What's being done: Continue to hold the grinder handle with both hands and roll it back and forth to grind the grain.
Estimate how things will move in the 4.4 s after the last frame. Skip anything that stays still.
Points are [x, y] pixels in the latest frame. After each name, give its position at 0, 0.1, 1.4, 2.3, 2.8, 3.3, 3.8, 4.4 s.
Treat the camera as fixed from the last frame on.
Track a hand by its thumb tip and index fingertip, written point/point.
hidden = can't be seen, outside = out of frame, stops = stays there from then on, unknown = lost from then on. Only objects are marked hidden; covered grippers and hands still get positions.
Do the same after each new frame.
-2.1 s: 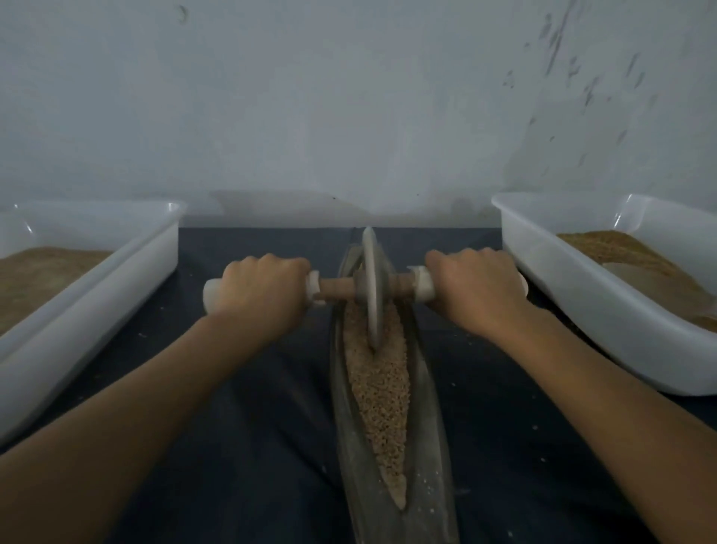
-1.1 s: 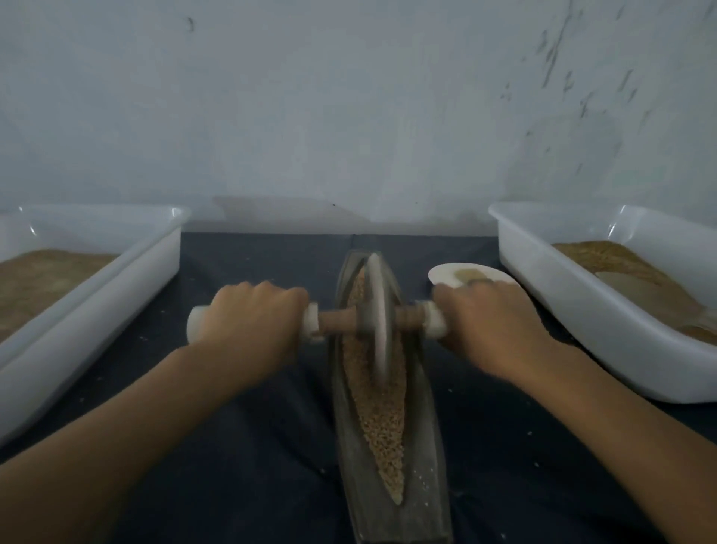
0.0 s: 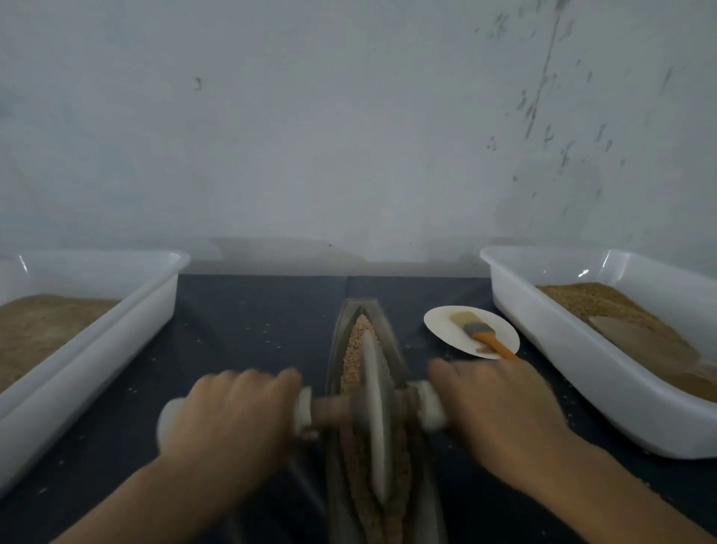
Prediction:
metal grinding wheel with wooden handle: [374, 409] [364, 359] [398, 438] [376, 369] [395, 431] [381, 339] [384, 389] [392, 422]
left hand: [307, 405]/[291, 393] [305, 365]/[297, 360] [294, 426]/[276, 419] [300, 368]/[291, 356] [283, 433]/[270, 421] [301, 333]/[303, 321] [295, 384]/[289, 372] [292, 413]/[279, 399]
right hand: [456, 442]/[449, 409] [417, 362]/[418, 341] [471, 488]/[463, 433] [459, 415]/[454, 381] [462, 447]/[478, 420] [429, 352]/[439, 343] [449, 399]/[455, 384] [460, 426]/[469, 418]

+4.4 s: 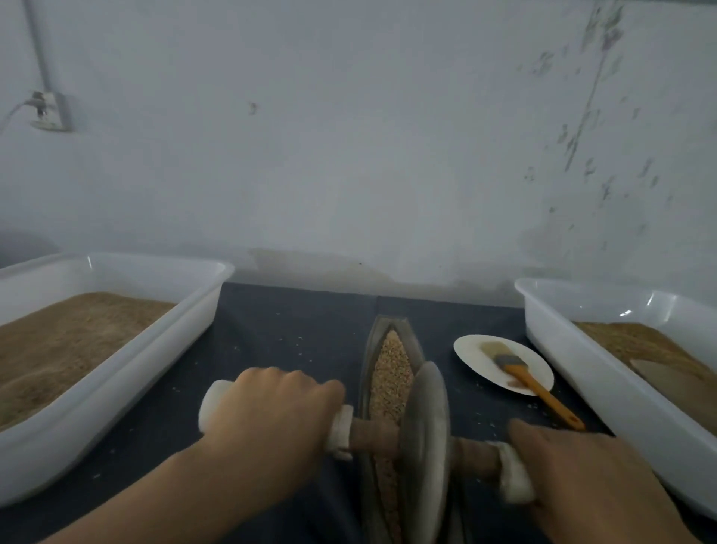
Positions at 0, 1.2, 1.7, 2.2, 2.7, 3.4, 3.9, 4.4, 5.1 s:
metal grinding wheel with wooden handle: [423, 449] [406, 366] [405, 395] [424, 467] [407, 368] [404, 358] [408, 424] [415, 447] [402, 420]
left hand: [326, 429]/[317, 413] [332, 359]/[333, 345] [336, 388]/[327, 375] [330, 462]/[312, 442] [335, 360]/[334, 345] [334, 350]/[335, 339] [337, 414]/[328, 400] [331, 432]/[323, 416] [332, 417]/[320, 405]
right hand: [492, 461]/[503, 453] [460, 383]/[469, 374] [485, 414]/[485, 397] [499, 474]/[487, 442] [462, 381]/[469, 370] [459, 367]/[469, 360] [486, 439]/[489, 424] [489, 437]/[473, 419] [488, 434]/[479, 406]

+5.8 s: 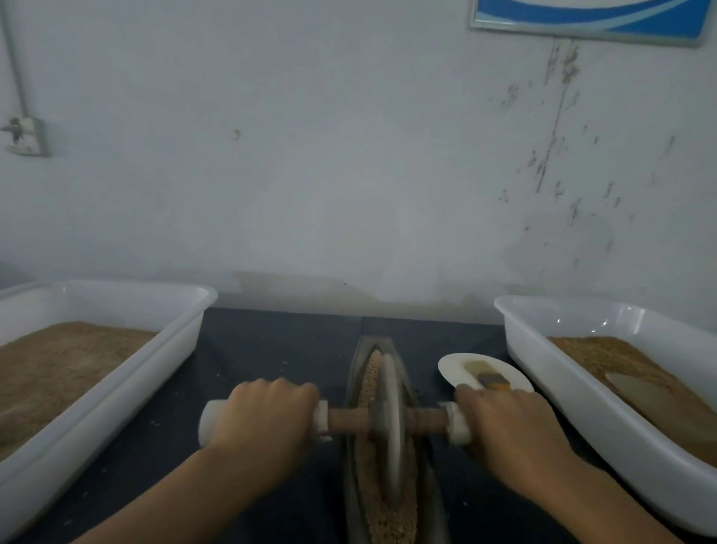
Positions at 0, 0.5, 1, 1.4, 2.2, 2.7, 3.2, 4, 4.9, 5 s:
metal grinding wheel with wooden handle: [389, 422] [391, 396] [401, 484] [385, 382] [383, 387] [392, 431] [404, 483] [398, 490] [396, 444] [386, 404]
left hand: [320, 424]/[310, 410] [323, 391]/[317, 377] [321, 483]/[303, 462] [319, 385]/[317, 371] [315, 387]/[312, 377] [319, 428]/[307, 411] [281, 524]/[291, 474] [298, 514]/[273, 477] [323, 435]/[314, 422] [322, 400]/[317, 393]
right hand: [456, 435]/[458, 416] [443, 409]/[452, 396] [473, 461]/[469, 446] [439, 384]/[448, 371] [442, 394]/[454, 380] [460, 444]/[471, 430] [488, 499]/[503, 487] [502, 540]/[503, 495] [452, 462]/[463, 444] [438, 416]/[447, 401]

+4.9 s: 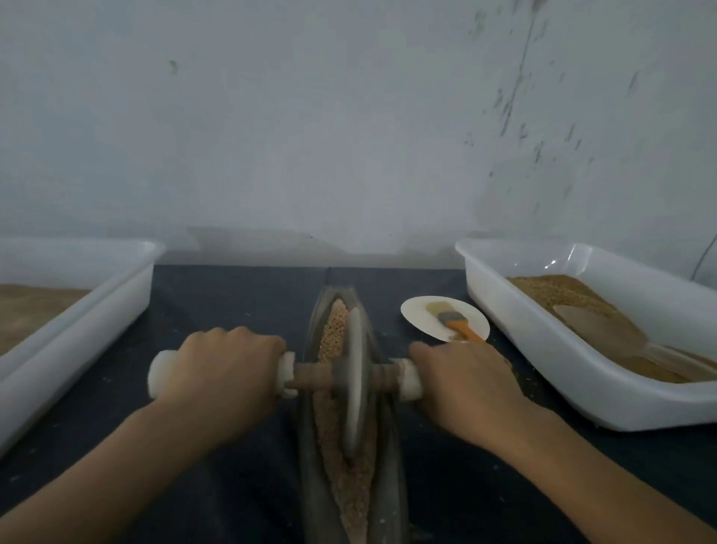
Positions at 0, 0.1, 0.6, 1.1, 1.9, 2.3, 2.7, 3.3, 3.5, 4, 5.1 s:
metal grinding wheel with wooden handle: [354, 377] [346, 343] [361, 408] [345, 342] [346, 371] [347, 345] [354, 398] [346, 333] [356, 409] [349, 327] [350, 414]
left hand: [282, 374]/[272, 363] [282, 344]/[276, 337] [276, 420]/[254, 405] [275, 350]/[267, 339] [276, 383]/[258, 376] [280, 345]/[265, 340] [270, 399]/[258, 386] [278, 342]/[267, 332] [275, 414]/[258, 400] [285, 327]/[275, 316] [278, 410]/[257, 393]
right hand: [408, 389]/[418, 372] [397, 351]/[405, 336] [425, 421]/[425, 392] [403, 358]/[410, 337] [410, 374]/[411, 352] [404, 352]/[410, 339] [421, 410]/[429, 387] [401, 337]/[409, 320] [430, 412]/[435, 387] [399, 334]/[410, 323] [440, 427]/[431, 391]

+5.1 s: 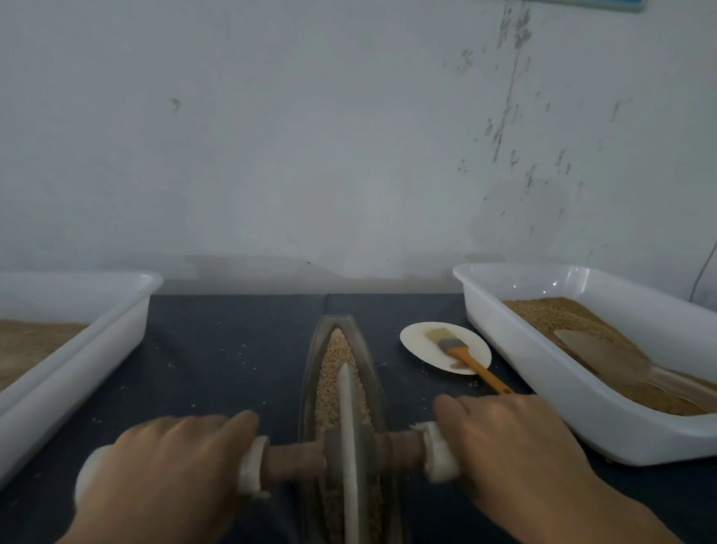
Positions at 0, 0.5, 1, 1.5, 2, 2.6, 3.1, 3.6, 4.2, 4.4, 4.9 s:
metal grinding wheel with wooden handle: [350, 457] [345, 383] [343, 371] [360, 454] [347, 365] [344, 348] [354, 450] [346, 389] [340, 353] [350, 399] [333, 351]
left hand: [274, 455]/[252, 436] [278, 386]/[264, 377] [279, 374]/[263, 365] [265, 464]/[241, 460] [271, 370]/[265, 357] [277, 356]/[268, 343] [261, 462]/[237, 441] [270, 402]/[255, 391] [275, 362]/[265, 355] [274, 405]/[255, 393] [273, 365]/[259, 364]
right hand: [444, 468]/[433, 429] [408, 385]/[414, 371] [404, 376]/[409, 360] [450, 480]/[448, 433] [403, 370]/[411, 358] [395, 356]/[406, 345] [425, 450]/[430, 423] [408, 395]/[414, 377] [395, 357]/[401, 341] [406, 410]/[417, 395] [396, 354]/[399, 341]

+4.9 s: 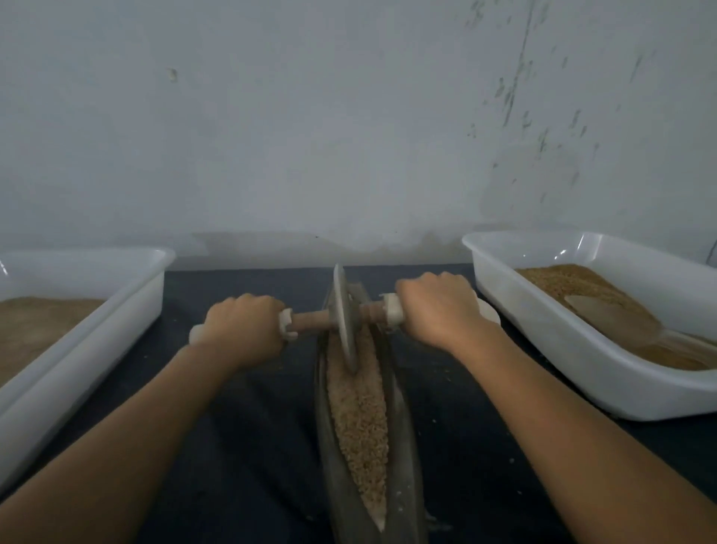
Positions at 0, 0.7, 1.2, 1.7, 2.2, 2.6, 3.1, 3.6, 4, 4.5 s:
metal grinding wheel with wooden handle: [344, 317] [356, 331] [365, 401] [348, 352] [356, 341] [365, 398] [357, 328] [357, 367] [362, 385] [347, 324]
left hand: [287, 332]/[273, 331] [289, 336]/[274, 331] [284, 418]/[266, 389] [288, 363]/[269, 357] [282, 347]/[271, 339] [285, 402]/[252, 393] [286, 326]/[280, 317] [287, 373]/[268, 358] [289, 394]/[263, 377] [284, 333]/[272, 327]
right hand: [406, 320]/[409, 307] [411, 339]/[423, 324] [450, 417]/[452, 382] [421, 352]/[420, 333] [410, 341]/[419, 329] [436, 401]/[445, 379] [405, 329]/[413, 320] [428, 382]/[434, 359] [431, 387]/[435, 367] [408, 323]/[411, 307]

